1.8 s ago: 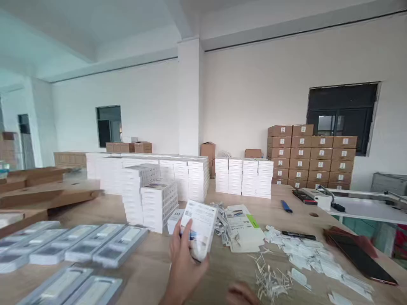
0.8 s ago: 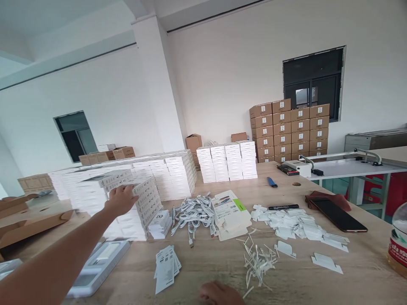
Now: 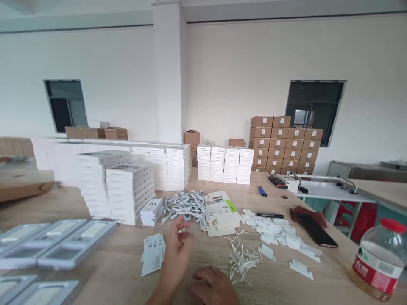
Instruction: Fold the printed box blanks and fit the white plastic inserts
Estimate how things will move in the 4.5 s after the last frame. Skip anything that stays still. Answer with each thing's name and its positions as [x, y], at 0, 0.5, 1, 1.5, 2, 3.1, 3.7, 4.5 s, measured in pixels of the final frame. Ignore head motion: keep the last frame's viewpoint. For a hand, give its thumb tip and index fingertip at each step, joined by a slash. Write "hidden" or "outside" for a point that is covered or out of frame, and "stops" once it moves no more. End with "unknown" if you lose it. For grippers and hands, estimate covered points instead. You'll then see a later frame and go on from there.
printed box blank with green stripe: [221, 211] [217, 214] [194, 285] outside outside outside outside outside
white plastic hang tab: [268, 252] [268, 252] [268, 252] [268, 252] [268, 252] [269, 245] [225, 287] [223, 287]
left hand: [193, 230]/[183, 216] [195, 246]/[193, 242] [190, 256]/[198, 258] [213, 291]/[225, 269] [214, 295]/[227, 283] [222, 299]/[230, 282] [228, 289]/[230, 304] [224, 290]/[222, 303]
right hand: [198, 295]/[194, 295] [230, 227]/[218, 213] outside [238, 283]/[233, 283] [237, 277]/[238, 293] [273, 247]/[268, 248] [237, 277]/[222, 277] [233, 280]/[230, 284]

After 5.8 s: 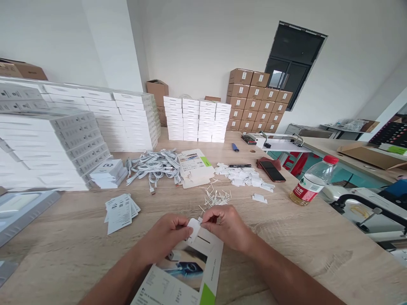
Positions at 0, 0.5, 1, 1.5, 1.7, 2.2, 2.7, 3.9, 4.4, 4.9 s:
printed box blank with green stripe: [181, 273] [183, 267] [189, 264] [194, 259] [192, 258] [190, 258] [192, 258] [194, 258] [198, 258] [187, 243]
white plastic hang tab: [193, 229] [188, 219] [190, 211] [204, 201] [201, 205] [191, 217] hidden hidden hidden hidden
left hand: [195, 229]/[190, 240] [191, 219]/[183, 232] [194, 211]/[191, 228] [194, 217]/[189, 198] [190, 218]/[191, 209] [186, 221]/[187, 217] [194, 220]/[190, 214] [194, 217]/[193, 213] [197, 213]/[197, 205] [166, 202]/[211, 207]
right hand: [203, 224]/[203, 228] [226, 198]/[222, 198] [201, 220]/[200, 216] [214, 206]/[212, 206] [212, 213]/[206, 216] [211, 217]/[204, 225] [209, 217]/[200, 221] [204, 218]/[207, 209] [211, 211]/[212, 209] [217, 195]/[220, 191]

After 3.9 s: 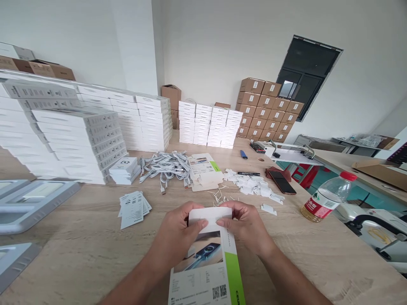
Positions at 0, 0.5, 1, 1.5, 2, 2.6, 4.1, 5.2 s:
printed box blank with green stripe: [205, 261] [210, 262] [200, 244] [201, 244] [200, 226] [207, 239] [203, 261] [189, 251]
left hand: [206, 220]/[204, 216] [210, 216]/[208, 208] [183, 201]/[224, 212] [195, 210]/[219, 224] [197, 202]/[196, 207] [198, 203]/[193, 190] [208, 224]/[209, 213] [194, 207]/[195, 200]
right hand: [217, 221]/[219, 213] [224, 215]/[224, 214] [230, 200]/[232, 196] [232, 202]/[227, 205] [218, 218]/[202, 225] [223, 211]/[218, 196] [221, 217]/[223, 221] [222, 220]/[221, 226]

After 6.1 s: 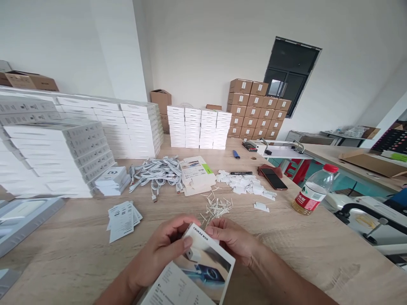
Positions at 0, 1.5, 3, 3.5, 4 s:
printed box blank with green stripe: [191, 275] [176, 212] hidden hidden hidden
white plastic tray with charger and cable: [7, 280] [7, 280] [7, 280] outside [181, 193]
left hand: [195, 236]/[200, 226] [137, 200]/[139, 205] unknown
right hand: [207, 228]/[209, 235] [193, 190]/[192, 192] outside outside [169, 205]/[186, 175]

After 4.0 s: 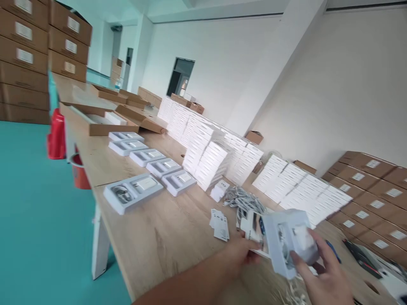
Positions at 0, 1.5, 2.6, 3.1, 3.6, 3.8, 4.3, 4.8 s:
printed box blank with green stripe: hidden [296, 287] [269, 304] outside outside outside [259, 289] [285, 276]
right hand: [286, 246]/[300, 229] [355, 296]/[348, 276] [317, 292]/[309, 291] [311, 296]/[304, 299] [306, 296]/[301, 302] [307, 296]/[302, 303] [321, 296]/[297, 278] [324, 287]/[307, 270]

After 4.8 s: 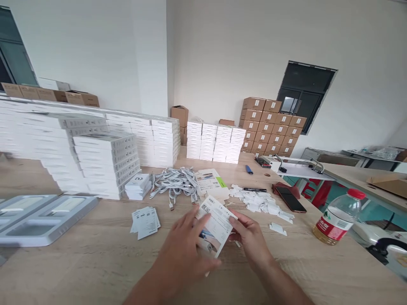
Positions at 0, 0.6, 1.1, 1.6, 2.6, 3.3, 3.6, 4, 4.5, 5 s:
printed box blank with green stripe: [213, 226] [148, 144] [108, 131] [102, 129] stops
printed box blank with green stripe: [212, 184] [212, 184] [212, 184] [212, 184] [212, 184] [204, 278] [196, 281] [197, 280] [198, 284] [194, 290]
left hand: [210, 253]/[207, 212] [154, 167]/[143, 137] [119, 130]/[120, 132] [172, 183]/[173, 174] [171, 202]/[190, 213] [204, 264]/[216, 250] [206, 244]/[207, 245] [205, 246]/[206, 245] [208, 253]/[211, 254] [204, 257]/[205, 260]
right hand: [228, 216]/[224, 209] [216, 233]/[211, 221] [202, 250]/[196, 248] unknown

